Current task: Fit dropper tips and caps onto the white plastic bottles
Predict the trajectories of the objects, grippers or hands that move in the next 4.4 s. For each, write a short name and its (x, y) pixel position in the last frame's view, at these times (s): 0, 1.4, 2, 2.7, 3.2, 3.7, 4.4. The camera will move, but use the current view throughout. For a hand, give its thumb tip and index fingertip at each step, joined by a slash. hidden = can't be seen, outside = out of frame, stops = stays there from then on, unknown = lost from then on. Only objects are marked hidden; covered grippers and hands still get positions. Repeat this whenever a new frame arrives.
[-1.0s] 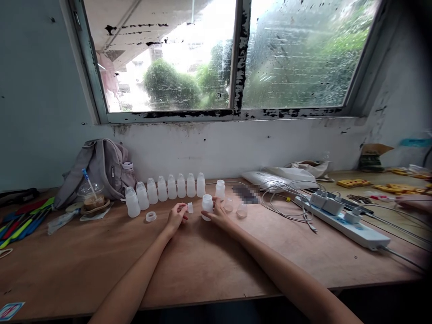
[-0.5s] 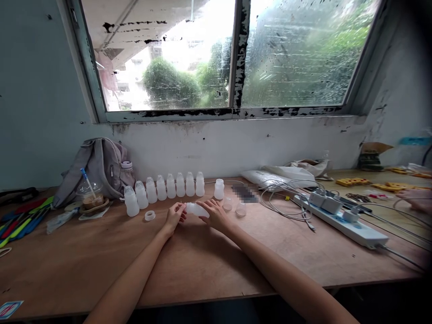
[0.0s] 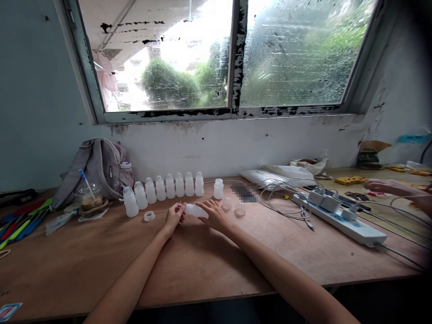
white plastic bottle: (199, 212) (201, 212) (197, 214) (195, 214) (188, 216) (193, 217) (198, 217)
white screw collar with dropper tip: (188, 209) (191, 208) (189, 207) (190, 199) (188, 201) (199, 206) (205, 207)
clear plastic cap: (226, 204) (226, 204) (226, 204) (226, 204) (225, 204) (208, 198) (208, 204)
left hand: (186, 205)/(186, 210) (188, 205)/(190, 205) (187, 202)/(193, 202) (189, 201)/(196, 202) (188, 202)/(191, 206) (203, 218)/(198, 211) (207, 224)/(201, 215)
right hand: (200, 218)/(195, 204) (201, 219)/(196, 203) (195, 217)/(195, 208) (199, 207)/(194, 209) (226, 201)/(226, 197) (214, 193)/(211, 193) (205, 197)/(209, 205)

